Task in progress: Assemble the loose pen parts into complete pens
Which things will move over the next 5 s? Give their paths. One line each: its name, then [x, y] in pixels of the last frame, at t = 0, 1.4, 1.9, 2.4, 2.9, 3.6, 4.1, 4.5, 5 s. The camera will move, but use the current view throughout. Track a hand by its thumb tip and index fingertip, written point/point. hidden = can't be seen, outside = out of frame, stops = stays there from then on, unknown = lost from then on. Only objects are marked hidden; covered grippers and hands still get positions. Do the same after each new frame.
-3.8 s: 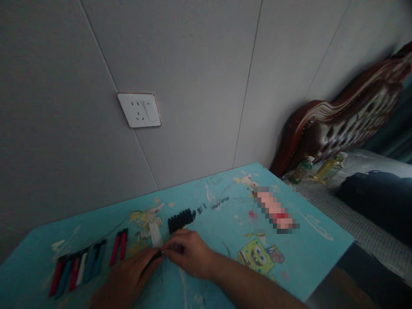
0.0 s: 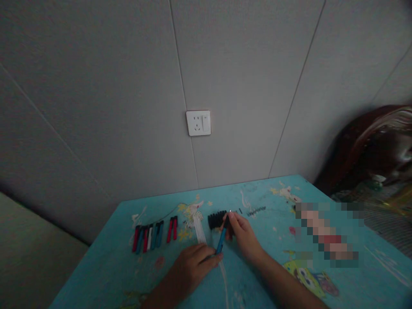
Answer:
blue pen barrel with black clicker: [221, 239] [216, 224] [219, 244] [249, 224] [247, 223] [248, 221] [247, 229] [243, 230] [212, 228]
black pen grip with white refill: hidden [197, 233] [210, 240] [236, 250] [234, 252] [232, 250] [227, 261] [220, 264] [191, 227]
left hand: [214, 266]/[222, 257] [194, 238]/[196, 233] [199, 247]/[204, 234] [210, 260]/[212, 262] [210, 261]/[212, 263] [212, 260]/[212, 263] [212, 261]/[212, 265] [225, 275]/[220, 267] [186, 228]/[187, 226]
right hand: [231, 213]/[223, 221] [228, 218]/[229, 216] [212, 250]/[210, 252] [251, 212]/[254, 235] [252, 209]/[252, 235] [254, 210]/[252, 234] [250, 218]/[250, 243] [250, 220]/[245, 246] [226, 223]/[215, 225]

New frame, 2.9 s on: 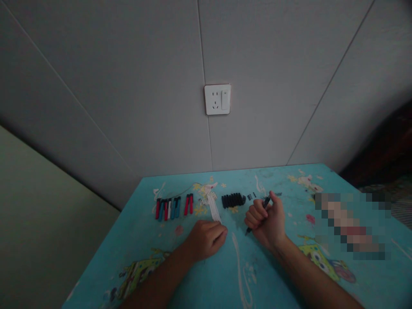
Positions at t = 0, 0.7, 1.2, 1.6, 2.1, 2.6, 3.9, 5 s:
blue pen barrel with black clicker: [264, 205] [265, 204] [263, 211] [259, 211] [227, 207] [222, 215] [231, 210] [243, 196]
black pen grip with white refill: [248, 230] [246, 228] [241, 236] [234, 238] [207, 204] [207, 208] [214, 215] [217, 209]
left hand: [224, 234]/[225, 237] [225, 234]/[225, 237] [226, 235]/[225, 238] [239, 248]/[233, 241] [202, 205]/[203, 203] [203, 207]/[209, 204] [215, 218]/[216, 218] [212, 216]/[219, 209]
right hand: [270, 193]/[268, 217] [271, 194]/[268, 216] [267, 201]/[266, 224] [267, 203]/[261, 226] [241, 203]/[230, 204] [232, 216]/[228, 227] [235, 211]/[231, 209] [248, 197]/[245, 194]

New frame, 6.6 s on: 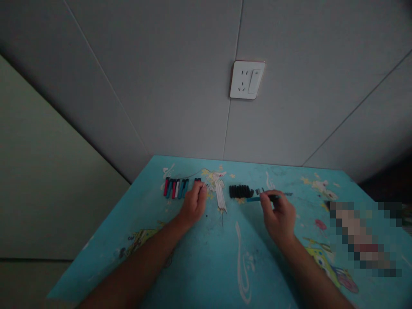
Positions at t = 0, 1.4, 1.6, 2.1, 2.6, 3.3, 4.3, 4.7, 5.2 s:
blue pen barrel with black clicker: [261, 198] [235, 199] [235, 203] [235, 205] [252, 196] [246, 198] [236, 203] stops
right hand: [257, 195]/[257, 196] [239, 201]/[237, 197] [240, 201]/[238, 198] [239, 203]/[236, 200] [256, 193]/[251, 191] [252, 191]/[249, 193] [241, 202]/[239, 200] [241, 204]/[241, 198] [241, 206]/[241, 202]

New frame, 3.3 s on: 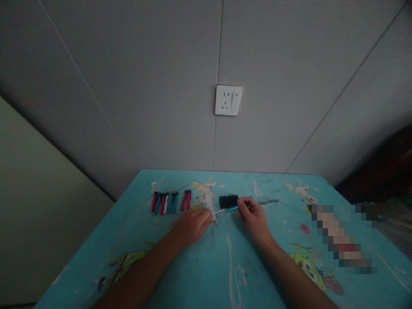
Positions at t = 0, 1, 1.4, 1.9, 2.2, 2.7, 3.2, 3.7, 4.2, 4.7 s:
blue pen barrel with black clicker: [236, 209] [226, 214] [225, 213] [225, 215] [227, 211] [230, 209] [235, 206] [226, 211] [239, 204] [236, 213]
left hand: [210, 218]/[208, 220] [215, 224]/[212, 221] [217, 225]/[212, 219] [216, 224]/[213, 217] [216, 223]/[215, 216] [213, 217]/[215, 214] [213, 219]/[216, 217] [215, 221]/[217, 216] [213, 219]/[217, 216] [208, 214]/[210, 214]
right hand: [240, 201]/[238, 203] [230, 213]/[229, 211] [230, 215]/[230, 209] [231, 218]/[230, 213] [234, 212]/[234, 206] [237, 208]/[238, 199] [242, 204]/[242, 199] [233, 211]/[233, 206] [247, 200]/[246, 194] [235, 212]/[231, 202]

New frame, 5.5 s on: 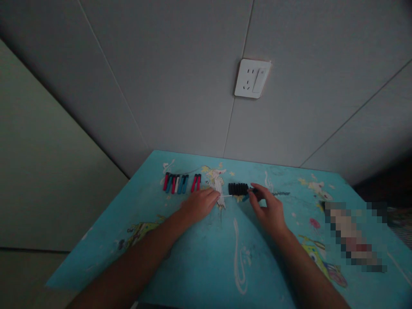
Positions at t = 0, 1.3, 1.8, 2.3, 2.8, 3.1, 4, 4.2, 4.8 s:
blue pen barrel with black clicker: [250, 196] [271, 189] [262, 192] [252, 198] [253, 195] [253, 194] [235, 206] [236, 208] [236, 210]
left hand: [217, 199]/[219, 199] [219, 200]/[221, 197] [220, 200]/[221, 198] [218, 199]/[220, 197] [219, 199]/[220, 197] [219, 199]/[220, 197] [232, 210]/[235, 197] [233, 213]/[237, 204] [232, 214]/[237, 207]
right hand: [252, 196]/[252, 185] [271, 187]/[263, 180] [268, 189]/[266, 176] [248, 198]/[246, 187] [251, 196]/[251, 183] [252, 196]/[252, 185] [237, 202]/[232, 193] [234, 205]/[227, 197] [235, 206]/[224, 198]

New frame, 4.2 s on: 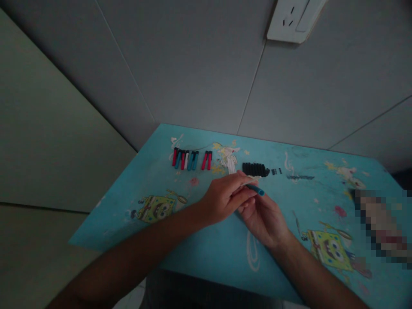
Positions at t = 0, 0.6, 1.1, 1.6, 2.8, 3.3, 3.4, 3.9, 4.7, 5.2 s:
blue pen barrel with black clicker: [255, 189] [256, 191] [254, 183] [250, 188] [269, 176] [257, 180] [259, 179] [259, 181] [257, 187] [246, 184]
black pen grip with white refill: [247, 179] [248, 181] [240, 177] hidden [247, 182] [240, 184] [241, 184] hidden hidden hidden
left hand: [252, 194]/[257, 184] [251, 195]/[258, 188] [247, 185]/[252, 179] [242, 182]/[244, 189] [243, 188]/[245, 194] [244, 187]/[245, 194] [244, 187]/[245, 194] [246, 188]/[248, 191] [247, 194]/[253, 190] [239, 192]/[247, 181]
right hand: [252, 186]/[244, 176] [253, 187]/[241, 177] [262, 182]/[257, 173] [258, 191]/[261, 178] [276, 174]/[275, 164] [263, 178]/[259, 175] [264, 178]/[259, 175] [268, 179]/[260, 176] [259, 181]/[261, 187] [263, 183]/[257, 180]

